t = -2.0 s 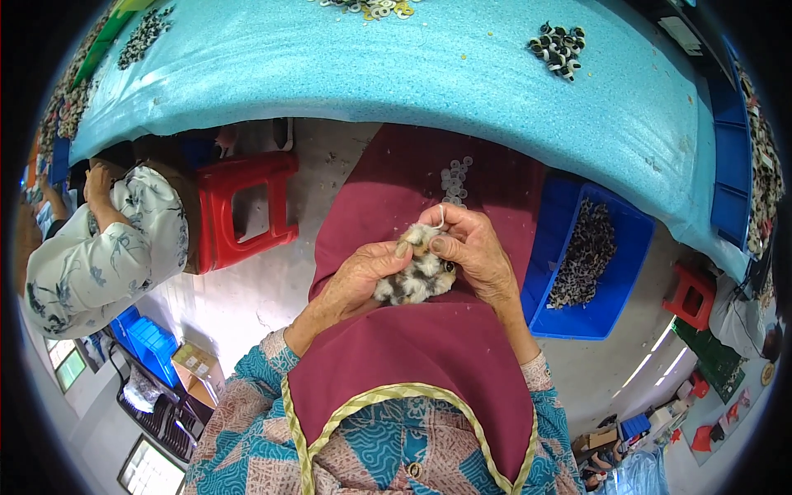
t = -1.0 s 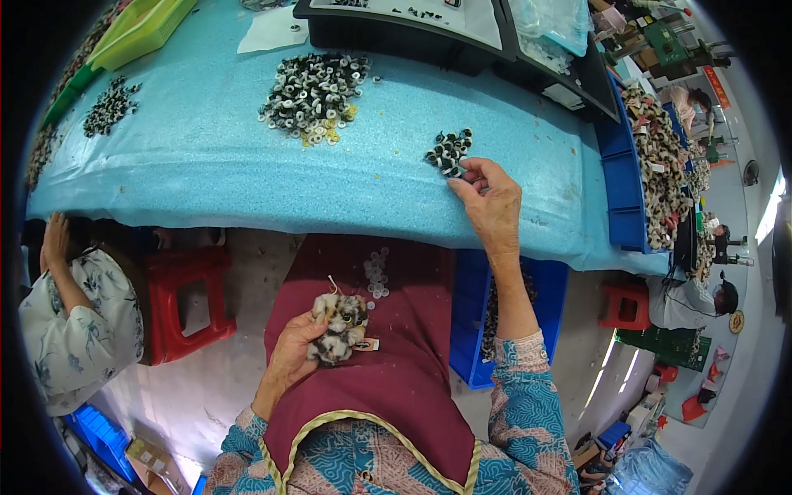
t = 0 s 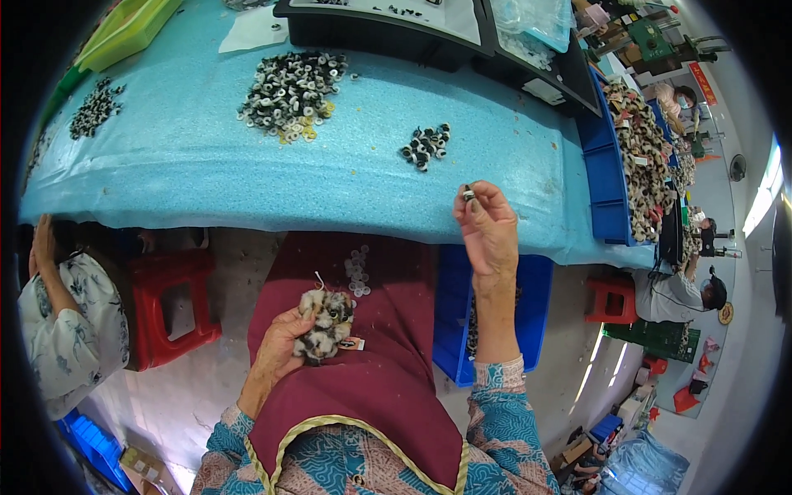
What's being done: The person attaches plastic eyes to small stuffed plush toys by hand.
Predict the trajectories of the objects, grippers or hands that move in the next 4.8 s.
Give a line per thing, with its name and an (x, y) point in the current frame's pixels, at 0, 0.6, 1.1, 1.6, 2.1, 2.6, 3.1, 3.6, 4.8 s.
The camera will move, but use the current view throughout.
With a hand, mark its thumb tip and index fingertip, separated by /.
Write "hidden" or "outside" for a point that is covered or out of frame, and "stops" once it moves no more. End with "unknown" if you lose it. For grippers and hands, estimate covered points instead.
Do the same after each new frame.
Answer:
leopard-print plush toy: (325, 324) (334, 325) (329, 333) (333, 341) (337, 346) (336, 368) (335, 381) (338, 381) (340, 373)
black and white plastic eye: (468, 194) (399, 283) (344, 332) hidden hidden hidden hidden hidden hidden
translucent plastic washer: hidden hidden hidden hidden hidden (348, 304) (348, 304) (364, 304) hidden
left hand: (312, 312)/(331, 305) (320, 313)/(339, 309) (320, 320)/(337, 311) (336, 341)/(339, 327) (350, 366)/(348, 341) (321, 378)/(322, 356) (327, 375)/(323, 368) (321, 388)/(322, 375) (327, 375)/(320, 366)
right hand: (471, 205)/(473, 187) (404, 292)/(400, 275) (352, 333)/(351, 315) (357, 338)/(355, 327) (359, 354)/(354, 345) (354, 386)/(357, 366) (363, 333)/(360, 329) (369, 310)/(363, 298) (342, 365)/(337, 356)

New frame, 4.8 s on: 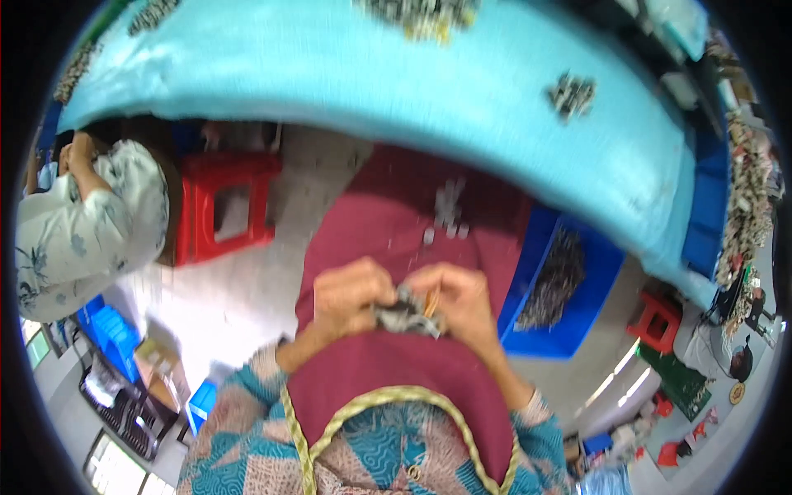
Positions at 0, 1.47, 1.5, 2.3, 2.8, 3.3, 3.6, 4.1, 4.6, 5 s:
leopard-print plush toy: (407, 314) (387, 250) (386, 249) (385, 254) (388, 270) (448, 279) (561, 334) hidden hidden hidden
left hand: (394, 313)/(390, 303) (382, 244)/(381, 231) (381, 245)/(380, 232) (378, 246)/(377, 232) (364, 285)/(393, 259) (430, 277)/(451, 245) (444, 263)/(450, 256) (571, 395)/(629, 379) (628, 368)/(646, 383) (426, 111)/(438, 90)
right hand: (411, 306)/(408, 295) (386, 245)/(390, 241) (385, 245)/(390, 243) (388, 248)/(387, 247) (406, 260)/(402, 251) (480, 267)/(478, 257) (580, 347)/(587, 342) (627, 98)/(628, 89) (717, 177)/(719, 172) (726, 206)/(748, 201)

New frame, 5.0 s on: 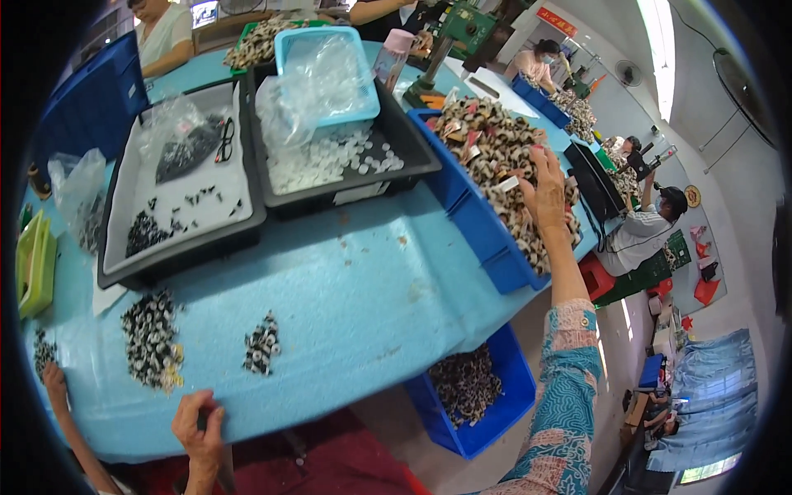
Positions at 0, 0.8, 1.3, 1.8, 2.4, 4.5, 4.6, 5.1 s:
bunch of leopard-print plush toys: hidden (486, 153) (457, 163) (395, 251) stops
leopard-print plush toy with pink patch: hidden hidden hidden (329, 264) (329, 264) (296, 429) (307, 436) (301, 443)
left hand: (215, 411)/(206, 396) (235, 426)/(216, 412) (236, 421)/(218, 407) (230, 422)/(215, 405) (233, 425)/(216, 410) (283, 437)/(294, 421) (289, 443)/(308, 433) (276, 450)/(289, 446)
right hand: (519, 182)/(533, 148) (506, 153)/(506, 148) (463, 170)/(462, 148) (419, 242)/(394, 205) (537, 219)/(548, 184) (335, 453)/(333, 446) (347, 443)/(340, 425) (308, 461)/(307, 419)

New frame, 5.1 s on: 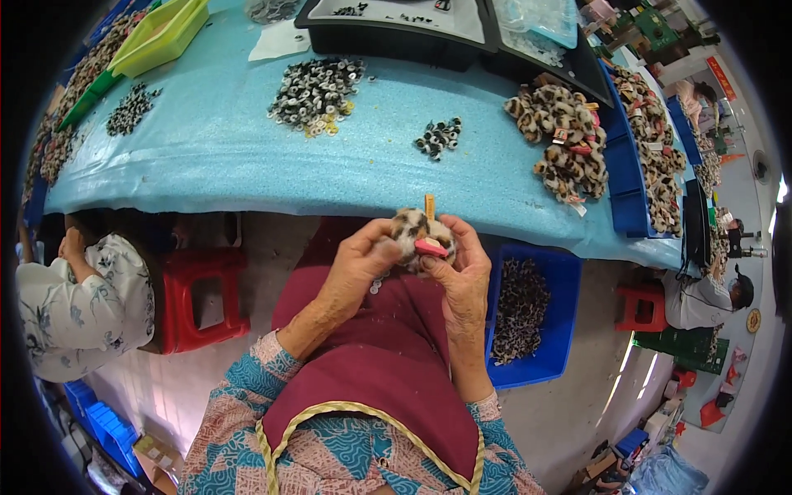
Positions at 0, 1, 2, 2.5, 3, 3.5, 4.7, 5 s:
leopard-print plush toy with pink patch: (418, 240) (384, 286) (383, 300) (382, 289) (384, 279) (381, 288) (386, 288) (377, 292)
left hand: (397, 230)/(407, 236) (373, 271)/(375, 284) (372, 289)/(370, 300) (390, 313)/(381, 321) (373, 287)/(369, 284) (369, 291)/(366, 298) (379, 305)/(376, 309) (378, 310)/(373, 316)
right hand: (420, 256)/(440, 219) (382, 287)/(387, 261) (378, 297)/(385, 288) (396, 291)/(399, 276) (383, 283)/(378, 273) (375, 299)/(377, 290) (384, 304)/(384, 296) (383, 300)/(383, 293)

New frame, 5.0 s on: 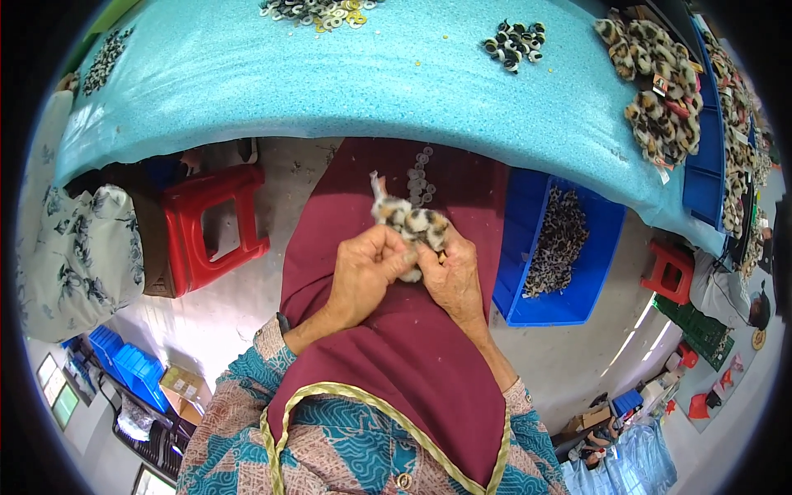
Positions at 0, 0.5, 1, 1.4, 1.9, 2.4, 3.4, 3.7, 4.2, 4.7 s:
leopard-print plush toy with pink patch: (412, 233) (410, 249) (402, 249) (411, 251) (411, 243) (415, 240) (411, 268) (411, 273) (400, 266) (405, 278)
left hand: (412, 254)/(406, 261) (409, 222)/(410, 211) (391, 212)/(378, 194) (413, 242)/(402, 238) (410, 227)/(413, 233) (399, 249)/(391, 244) (406, 241)/(418, 238) (402, 245)/(418, 245) (386, 233)/(404, 237) (395, 241)/(418, 246)
right hand: (419, 240)/(418, 230) (423, 257)/(416, 242) (409, 253)/(404, 239) (413, 252)/(413, 236) (414, 254)/(410, 239) (426, 251)/(421, 233) (429, 234)/(428, 238) (423, 252)/(434, 220) (401, 290)/(406, 246) (424, 246)/(419, 251)

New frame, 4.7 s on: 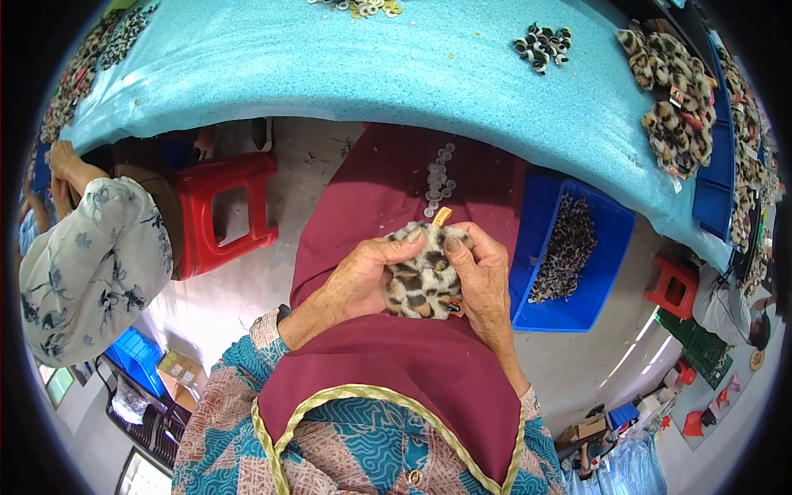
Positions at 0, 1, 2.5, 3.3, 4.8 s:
leopard-print plush toy with pink patch: (424, 270) (418, 270) (403, 238) (407, 250) (388, 305)
black and white plastic eye: hidden hidden (478, 220) (424, 248) hidden
left hand: (417, 232)/(439, 239) (412, 255)/(436, 243) (389, 209)/(406, 205) (413, 235)/(421, 229) (377, 290)/(387, 284)
right hand: (447, 238)/(440, 244) (436, 237)/(434, 235) (479, 226)/(482, 209) (430, 255)/(427, 240) (422, 316)/(421, 311)

